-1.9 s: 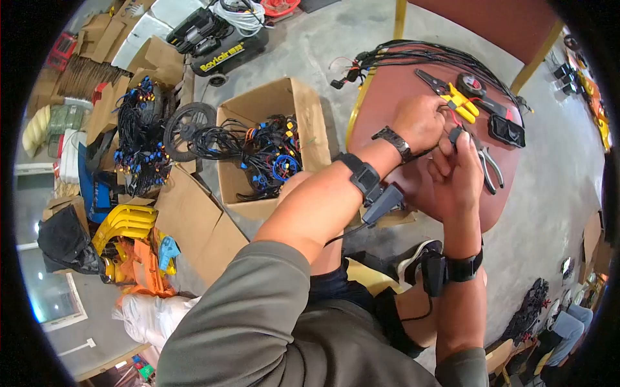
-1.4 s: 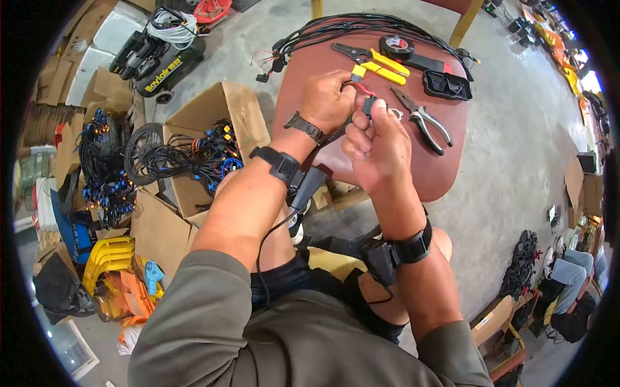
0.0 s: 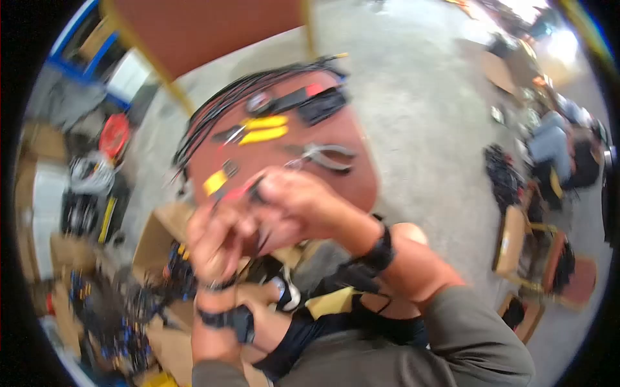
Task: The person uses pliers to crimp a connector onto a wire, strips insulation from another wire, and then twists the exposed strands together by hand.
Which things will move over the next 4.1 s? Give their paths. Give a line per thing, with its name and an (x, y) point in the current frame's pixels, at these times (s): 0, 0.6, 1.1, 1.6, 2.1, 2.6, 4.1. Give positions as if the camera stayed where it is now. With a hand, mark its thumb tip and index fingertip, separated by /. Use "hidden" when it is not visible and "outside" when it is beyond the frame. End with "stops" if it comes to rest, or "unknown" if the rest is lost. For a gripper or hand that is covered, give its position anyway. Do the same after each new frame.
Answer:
wire harness with yellow connector and black fuse holder: (256, 192) (299, 233) (319, 243) (333, 257) (321, 210) (292, 195) (250, 170)
left hand: (221, 216)/(229, 197) (268, 252)/(281, 259) (303, 259)/(306, 274) (332, 277)/(323, 283) (279, 215)/(289, 234) (277, 242)/(283, 220) (249, 218)/(247, 211)
right hand: (265, 179)/(251, 194) (300, 229)/(292, 244) (316, 248)/(315, 254) (334, 262)/(327, 262) (328, 201)/(316, 206) (307, 182)/(286, 195) (260, 203)/(261, 211)

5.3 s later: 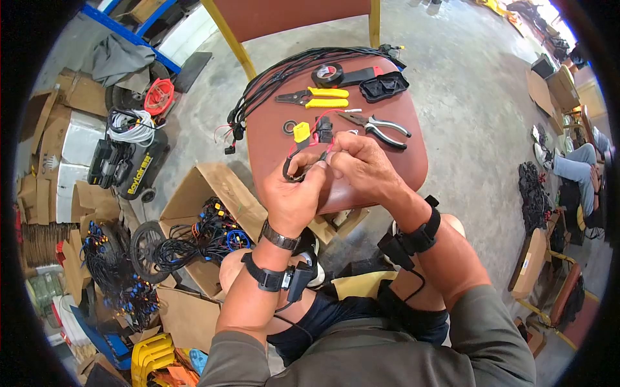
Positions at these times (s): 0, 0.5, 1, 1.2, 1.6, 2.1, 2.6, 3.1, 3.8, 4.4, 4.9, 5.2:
wire harness with yellow connector and black fuse holder: (324, 131) (313, 126) (309, 109) (300, 104) (285, 99) (282, 100) (299, 105) (293, 100) (293, 94) (336, 109) (342, 110) (341, 111)
left hand: (322, 166)/(320, 161) (313, 164)/(315, 158) (306, 157)/(309, 160) (301, 154)/(304, 155) (290, 151)/(295, 146) (287, 149)/(290, 147) (298, 151)/(299, 156) (294, 152)/(293, 150) (292, 156)/(295, 131) (318, 168)/(324, 148) (322, 167)/(327, 157) (325, 168)/(330, 160)
right hand: (337, 158)/(337, 166) (333, 163)/(335, 173) (364, 139)/(365, 123) (381, 141)/(379, 120) (389, 119)/(376, 115) (386, 136)/(386, 117) (357, 160)/(348, 150) (361, 163)/(357, 154) (361, 163)/(357, 155) (345, 136)/(346, 157) (343, 147)/(343, 158) (344, 153)/(341, 157)

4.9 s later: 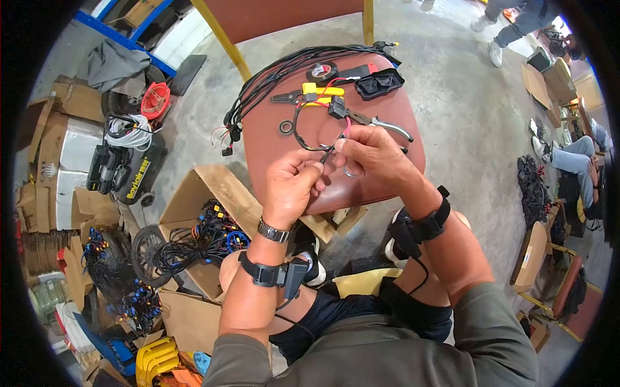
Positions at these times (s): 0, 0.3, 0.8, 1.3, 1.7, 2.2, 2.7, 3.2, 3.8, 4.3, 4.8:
wire harness with yellow connector and black fuse holder: (337, 108) (336, 109) (335, 114) (333, 112) (334, 119) (324, 122) (325, 121) (327, 121) (325, 121) (332, 125) (325, 133)
left hand: (318, 166)/(324, 156) (322, 167)/(326, 159) (326, 164)/(326, 163) (323, 162)/(322, 160) (332, 168)/(331, 167) (321, 160)/(324, 175) (323, 160)/(326, 171) (331, 165)/(330, 171) (324, 161)/(330, 172) (328, 160)/(323, 166) (330, 171)/(332, 164)
right hand: (339, 145)/(339, 156) (341, 151)/(337, 155) (339, 156)/(332, 158) (335, 153)/(336, 160) (340, 157)/(338, 166) (336, 165)/(330, 169) (335, 158)/(334, 167) (343, 158)/(345, 168) (342, 159)/(342, 169) (342, 156)/(337, 165) (345, 166)/(343, 167)

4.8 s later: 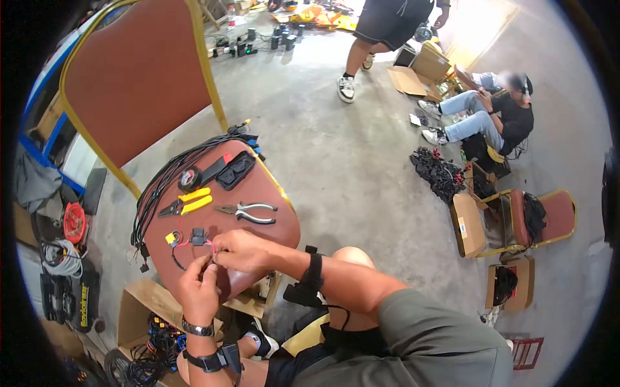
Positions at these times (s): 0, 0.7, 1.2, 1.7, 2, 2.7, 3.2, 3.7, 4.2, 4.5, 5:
left hand: (213, 266)/(214, 259) (208, 263)/(209, 263) (198, 255)/(201, 257) (205, 258)/(206, 249) (209, 258)/(206, 245) (202, 259)/(195, 241) (208, 257)/(201, 237) (210, 257)/(201, 238) (210, 256)/(208, 246) (207, 257)/(206, 244) (205, 257)/(204, 240)
right hand: (221, 258)/(222, 258) (222, 260)/(225, 258) (214, 256)/(218, 253) (220, 257)/(223, 254) (218, 255)/(223, 252) (215, 258)/(216, 258) (217, 258)/(222, 261) (222, 255)/(225, 251) (218, 246)/(221, 242) (218, 250)/(223, 248) (218, 253)/(220, 250)

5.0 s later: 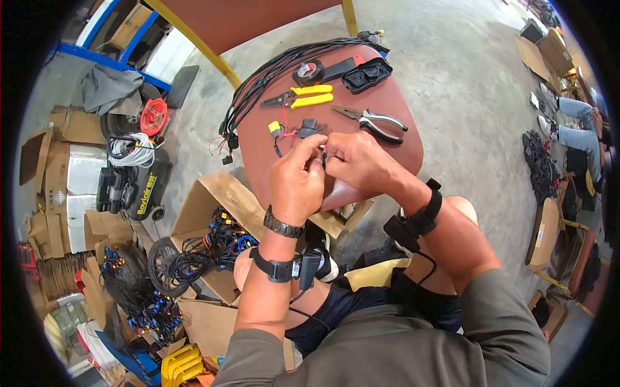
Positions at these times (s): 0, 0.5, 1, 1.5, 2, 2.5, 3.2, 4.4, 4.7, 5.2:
wire harness with yellow connector and black fuse holder: (308, 129) (310, 127) (314, 127) (313, 125) (309, 127) (316, 128) (325, 108) (256, 110) stops
needle-nose pliers with gray and black handles: (368, 120) (368, 120) (368, 120) (368, 120) (368, 120) (368, 120) (368, 120) (325, 151) (316, 157) (318, 153)
left hand: (316, 159)/(322, 139) (316, 161)/(314, 138) (316, 162)/(314, 137) (318, 161)/(318, 141) (318, 159)/(321, 142) (315, 164)/(320, 145) (316, 164)/(307, 156) (276, 143)/(276, 139) stops
right hand: (332, 159)/(336, 156) (334, 162)/(336, 160) (324, 161)/(332, 162) (331, 159)/(332, 159) (333, 158)/(338, 158) (331, 164)/(332, 164) (340, 144)/(338, 151) (323, 163)/(317, 161) (314, 174)/(315, 173) (326, 173)/(327, 160)

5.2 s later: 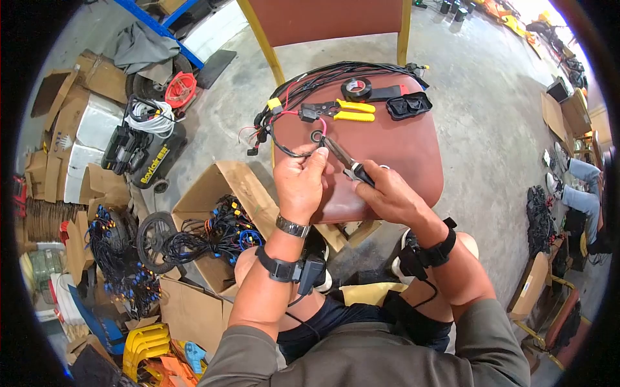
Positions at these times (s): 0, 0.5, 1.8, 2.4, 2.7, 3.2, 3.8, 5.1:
needle-nose pliers with gray and black handles: (353, 166) (356, 166) (357, 168) (359, 165) (359, 164) (360, 164) (358, 165) (354, 196)
left hand: (323, 150)/(325, 147) (329, 151)/(328, 148) (320, 149)/(322, 152) (315, 147)/(320, 145) (325, 150)/(325, 146) (327, 150)/(325, 145) (332, 153)/(329, 150) (314, 171)/(317, 158)
right hand: (362, 187)/(362, 175) (364, 183)/(362, 164) (356, 187)/(364, 182) (361, 183)/(356, 165) (363, 181)/(361, 154) (363, 180)/(361, 152) (359, 181)/(360, 156) (360, 205)/(342, 210)

